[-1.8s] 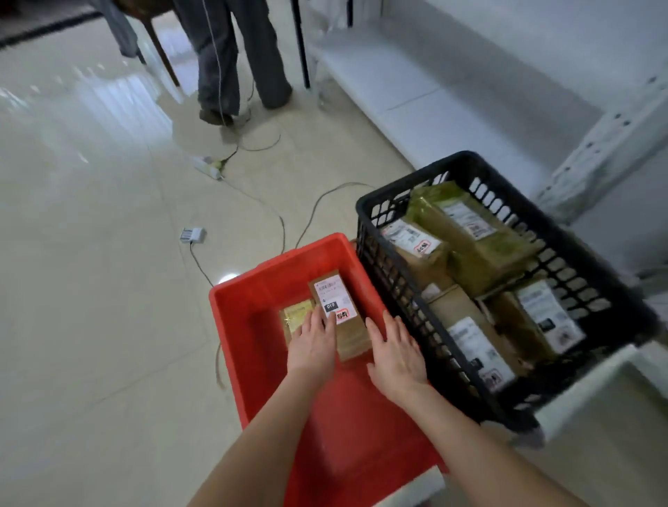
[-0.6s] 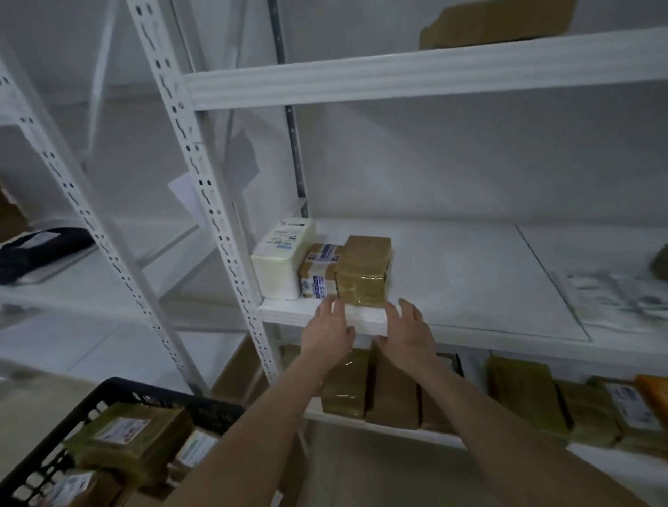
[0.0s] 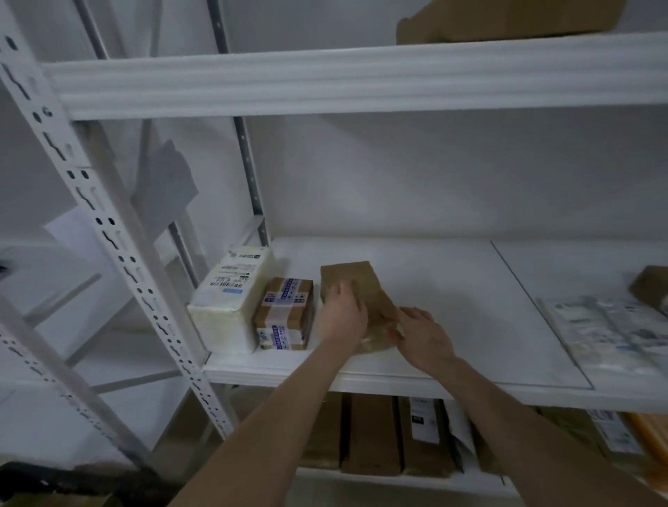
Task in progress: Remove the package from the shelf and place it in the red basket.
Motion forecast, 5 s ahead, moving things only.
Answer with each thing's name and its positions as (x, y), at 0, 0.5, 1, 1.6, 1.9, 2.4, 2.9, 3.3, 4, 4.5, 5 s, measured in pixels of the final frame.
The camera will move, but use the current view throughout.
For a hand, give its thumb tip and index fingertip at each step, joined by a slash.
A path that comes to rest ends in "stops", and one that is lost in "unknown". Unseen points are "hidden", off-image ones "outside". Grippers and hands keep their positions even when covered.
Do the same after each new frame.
brown taped parcel with white label: (358, 303) (408, 297) (446, 298) (456, 320) (453, 322) (380, 385) outside outside outside outside outside
left hand: (357, 296)/(348, 282) (389, 294)/(363, 287) (426, 303)/(427, 293) (427, 314)/(422, 322) (425, 327)/(416, 324) (344, 397)/(336, 387) outside outside outside outside outside
right hand: (387, 325)/(385, 307) (428, 312)/(426, 312) (458, 309)/(470, 306) (470, 324)/(468, 320) (458, 329)/(460, 320) (383, 380)/(387, 374) outside/(199, 499) outside outside outside outside

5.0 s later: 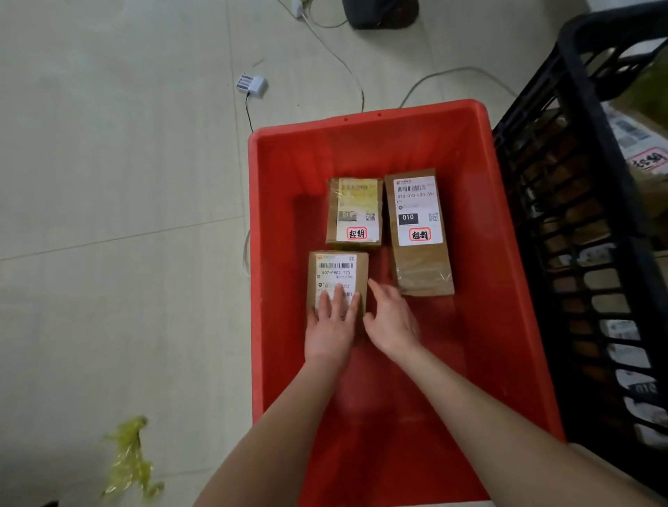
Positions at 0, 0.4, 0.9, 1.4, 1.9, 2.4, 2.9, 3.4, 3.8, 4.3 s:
brown taped parcel with white label: (338, 290) (333, 291) (347, 308) stops
left hand: (341, 332)/(352, 287) (349, 330)/(354, 284) (527, 313)/(587, 219) unknown
right hand: (367, 310)/(369, 276) (392, 331)/(392, 286) (597, 354)/(651, 265) unknown

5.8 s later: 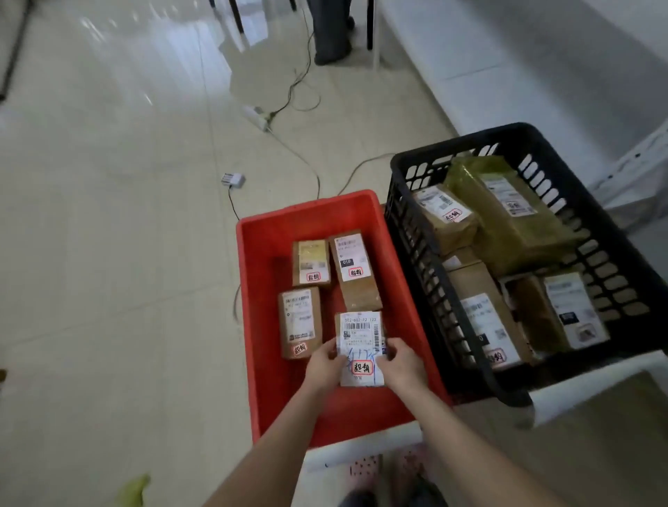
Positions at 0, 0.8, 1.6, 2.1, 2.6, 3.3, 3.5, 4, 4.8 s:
left hand: (344, 362)/(347, 344) (354, 357)/(345, 338) (565, 332)/(593, 266) unknown
right hand: (381, 357)/(380, 342) (374, 368)/(369, 335) (587, 351)/(631, 295) unknown

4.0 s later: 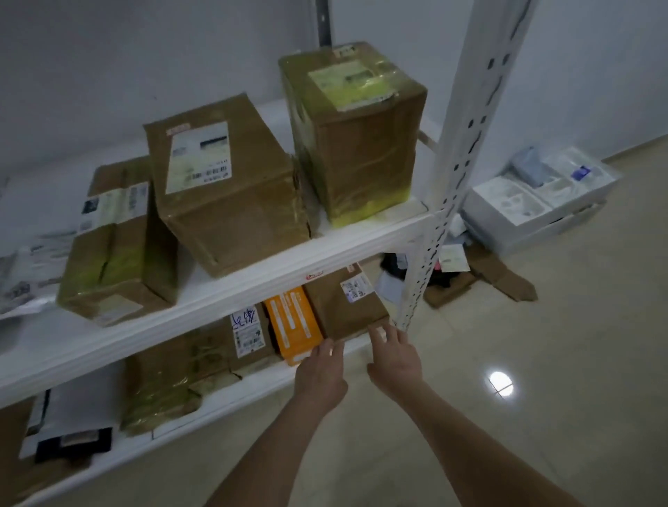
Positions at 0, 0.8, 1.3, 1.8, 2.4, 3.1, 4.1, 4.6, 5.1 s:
orange box: (292, 324) (292, 324) (294, 320) (308, 342) (309, 339) (303, 354) (293, 340) (290, 375) (292, 381)
left hand: (338, 374)/(342, 338) (322, 354)/(320, 325) (293, 327)/(281, 319) (296, 363)/(287, 351) (264, 343)/(284, 351) (271, 361)/(279, 358) (261, 371)/(254, 348) (259, 377)/(246, 357) (275, 389)/(256, 359)
right hand: (374, 357)/(371, 321) (355, 352)/(341, 330) (298, 324)/(300, 317) (325, 330)/(324, 336) (344, 354)/(334, 333) (316, 344)/(320, 346) (324, 318)/(321, 344) (312, 355)/(322, 337) (310, 361)/(311, 359)

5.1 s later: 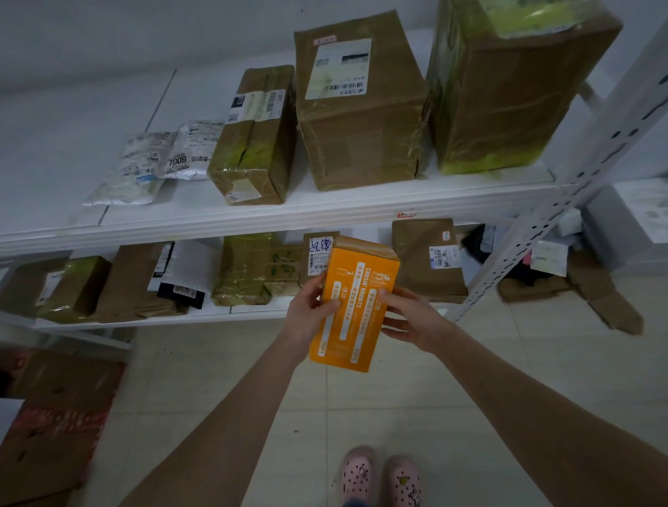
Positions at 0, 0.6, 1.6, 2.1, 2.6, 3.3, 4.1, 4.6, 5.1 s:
orange box: (354, 304) (358, 305) (216, 322) outside outside outside outside outside outside
left hand: (341, 301)/(331, 273) (348, 289)/(331, 279) (200, 345)/(194, 322) outside outside outside outside outside outside
right hand: (376, 291)/(376, 291) (376, 288)/(379, 286) (237, 328)/(246, 295) outside outside outside outside outside outside

